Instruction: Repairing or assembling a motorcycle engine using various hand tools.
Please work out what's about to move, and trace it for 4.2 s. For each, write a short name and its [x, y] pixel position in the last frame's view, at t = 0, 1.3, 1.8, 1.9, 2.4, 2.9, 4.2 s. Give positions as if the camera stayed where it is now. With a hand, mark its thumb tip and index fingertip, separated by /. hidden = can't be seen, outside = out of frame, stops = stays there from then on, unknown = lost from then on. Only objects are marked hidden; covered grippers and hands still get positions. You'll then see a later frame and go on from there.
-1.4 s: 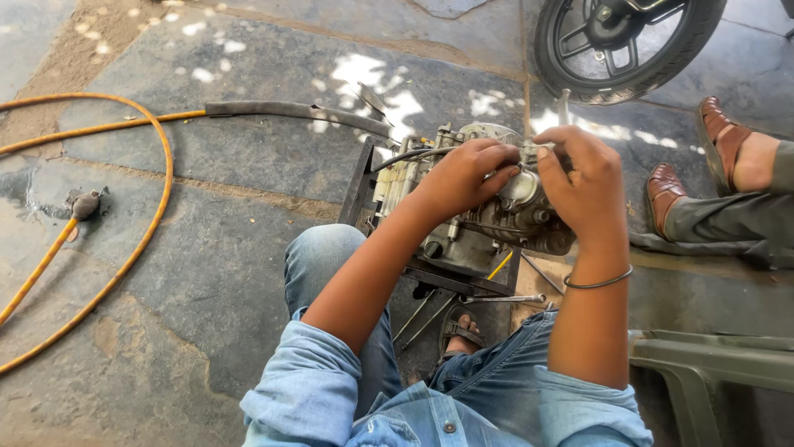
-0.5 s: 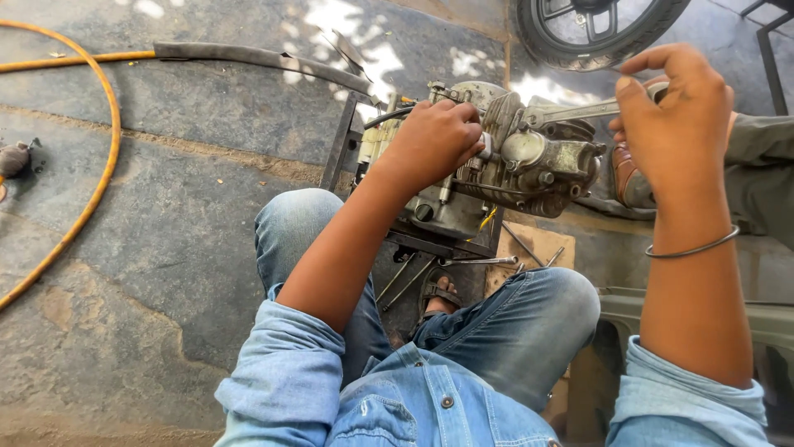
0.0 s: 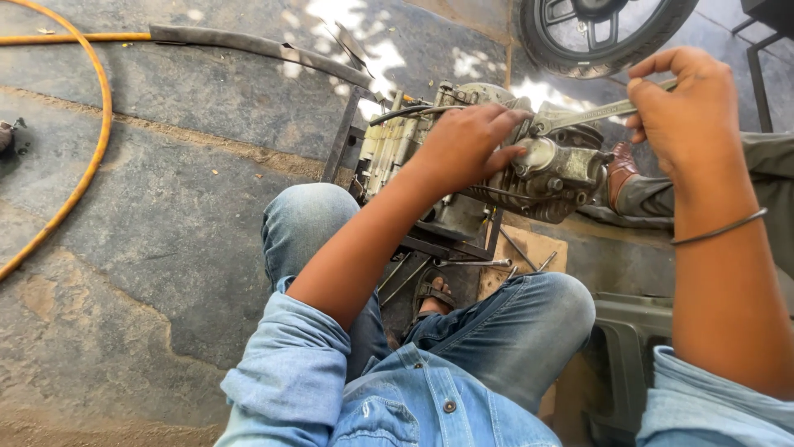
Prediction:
silver open-ended spanner: [608, 110] [631, 170] [597, 88] [595, 85] [576, 91] hidden [585, 82]
left hand: [523, 151]/[523, 114] [512, 139]/[519, 120] stops
right hand: [634, 82]/[634, 74] [659, 178]/[665, 170] [648, 53]/[650, 46] [663, 46]/[666, 48] [611, 37]/[619, 52] unknown

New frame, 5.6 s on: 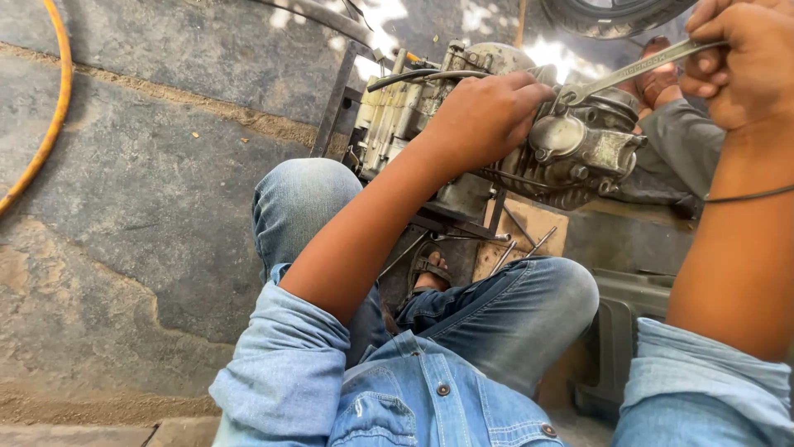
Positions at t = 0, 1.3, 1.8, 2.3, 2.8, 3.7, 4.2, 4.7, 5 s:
silver open-ended spanner: [640, 68] [671, 96] [638, 55] [624, 54] [629, 56] [661, 59] [623, 54] [604, 50] [616, 79]
right hand: [705, 26]/[705, 28] [764, 80]/[768, 66] [723, 2]/[698, 8] [675, 4]/[663, 5] [669, 11]/outside outside/[767, 7] outside outside [720, 21]/[677, 43]

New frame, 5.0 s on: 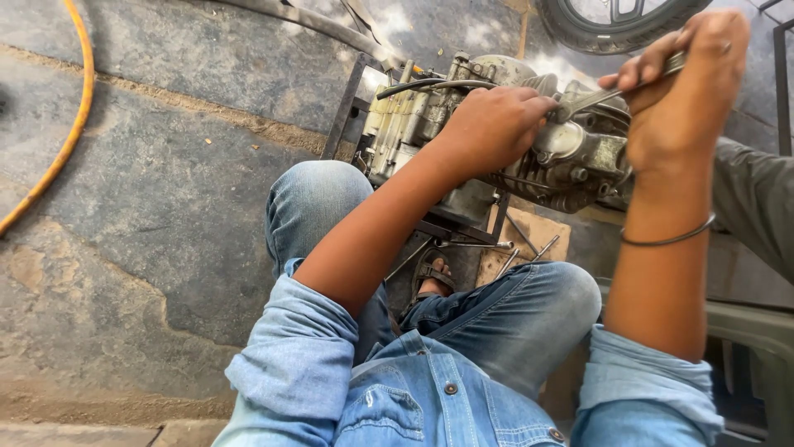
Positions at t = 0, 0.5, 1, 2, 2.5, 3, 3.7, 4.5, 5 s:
silver open-ended spanner: [618, 88] [612, 140] [616, 65] [613, 113] [577, 162] [577, 167] [559, 172] [570, 143] [561, 155]
left hand: [533, 124]/[549, 102] [533, 128]/[551, 107] [540, 125]/[549, 106] [526, 130]/[538, 107] [526, 132]/[539, 109] [534, 140]/[574, 111] [525, 130]/[563, 109] [530, 130]/[561, 101] [526, 136]/[562, 101]
right hand: [712, 33]/[674, 54] [689, 146]/[657, 146] outside/[671, 11] [689, 72]/[665, 80] [591, 184]/[595, 181] [583, 193]/[589, 184] [557, 205]/[564, 194] [594, 147]/[589, 144] [566, 178]/[555, 172]

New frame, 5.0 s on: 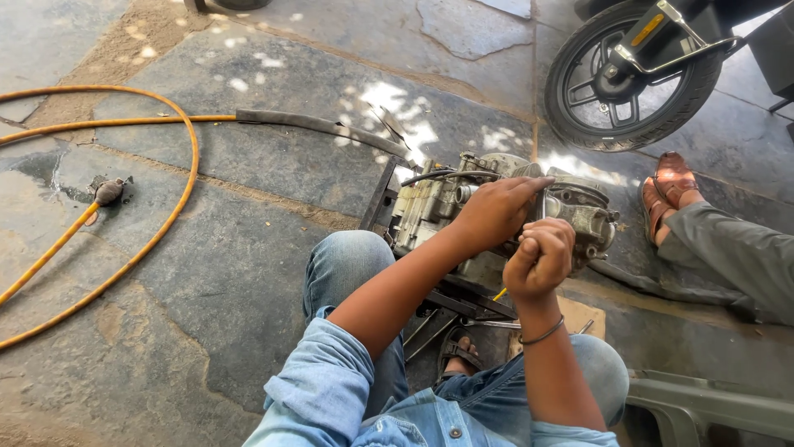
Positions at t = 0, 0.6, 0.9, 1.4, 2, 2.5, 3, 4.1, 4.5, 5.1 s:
silver open-ended spanner: [541, 216] [613, 166] [600, 156] [589, 156] [582, 153] [585, 155] [555, 171] [584, 154] [582, 157] [580, 160]
left hand: [524, 205]/[550, 176] [539, 199]/[548, 169] [540, 198]/[551, 166] [541, 200]/[547, 175] [538, 199]/[545, 177] [539, 198]/[543, 180] [529, 202]/[531, 192] [531, 197]/[539, 179] [528, 195]/[535, 179] [534, 197]/[539, 180]
right hand: [545, 234]/[540, 231] [725, 117]/[680, 125] [686, 93]/[653, 112] [661, 92]/[629, 114] [644, 89]/[605, 113] [661, 94]/[614, 113] [561, 153]/[542, 162] [644, 99]/[613, 113] [651, 93]/[618, 116] [652, 108]/[616, 125]

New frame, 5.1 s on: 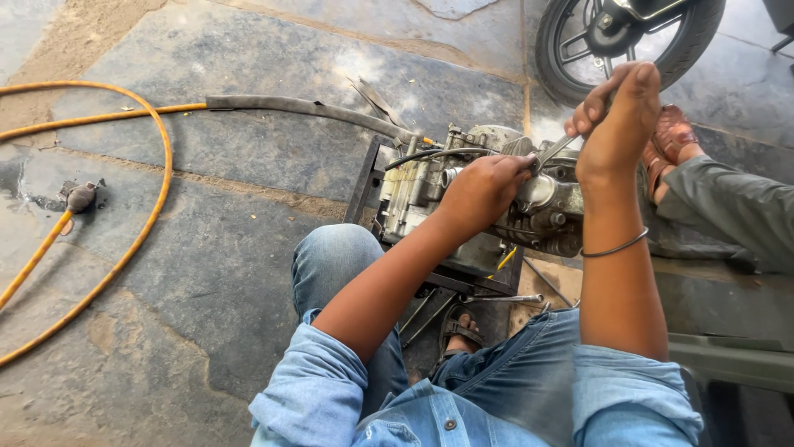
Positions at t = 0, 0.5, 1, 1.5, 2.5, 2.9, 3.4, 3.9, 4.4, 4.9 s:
silver open-ended spanner: [574, 133] [527, 187] [571, 199] [585, 130] [576, 120] [583, 123] [584, 119] [588, 134] [593, 137] [594, 139]
left hand: [527, 175]/[531, 156] [522, 189]/[530, 160] [511, 176]/[518, 164] [529, 173]/[533, 142] [524, 178]/[532, 156] [525, 180]/[532, 157] [524, 189]/[537, 167] [521, 193]/[537, 170] stops
right hand: [652, 70]/[612, 90] [491, 215]/[495, 214] [682, 190]/[636, 184] [652, 56]/[635, 77] [616, 54]/[597, 78] [627, 60]/[602, 82] [619, 59]/[594, 80] [666, 72]/[624, 111] [668, 91]/[621, 93] [690, 132]/[616, 97]

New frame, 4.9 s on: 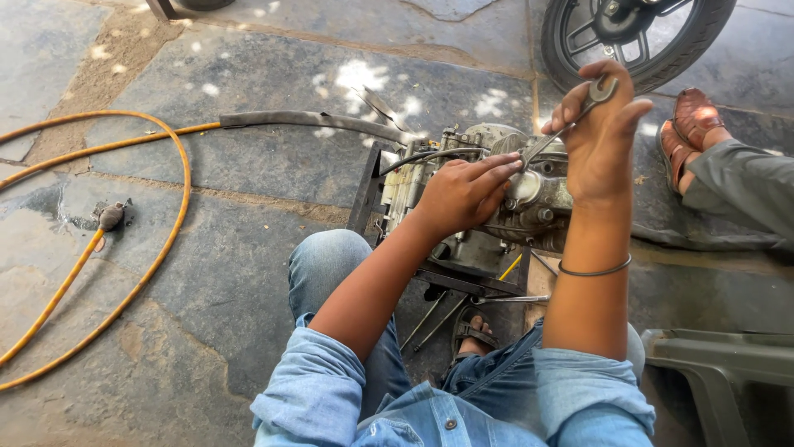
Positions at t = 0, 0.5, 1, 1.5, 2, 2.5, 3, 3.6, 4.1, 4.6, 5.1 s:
silver open-ended spanner: [564, 124] [564, 128] [561, 132] [557, 134] [557, 131] [560, 134] [556, 124] [541, 129] [559, 130] [554, 115] [551, 113]
left hand: [503, 188]/[518, 164] [499, 190]/[515, 161] [497, 190]/[513, 161] [498, 191]/[511, 160] [498, 187]/[510, 157] [498, 188]/[512, 158] [500, 185]/[510, 161] [498, 185]/[507, 162] [497, 181]/[507, 159] stops
right hand: [653, 110]/[586, 80] [643, 131]/[587, 87] [620, 148]/[580, 99] [604, 167]/[578, 110] [606, 145]/[581, 85] [615, 127]/[599, 74] [570, 94]/[567, 77] [557, 88]/[555, 87] [576, 100]/[579, 103] [561, 93]/[572, 96] [559, 87]/[572, 91]

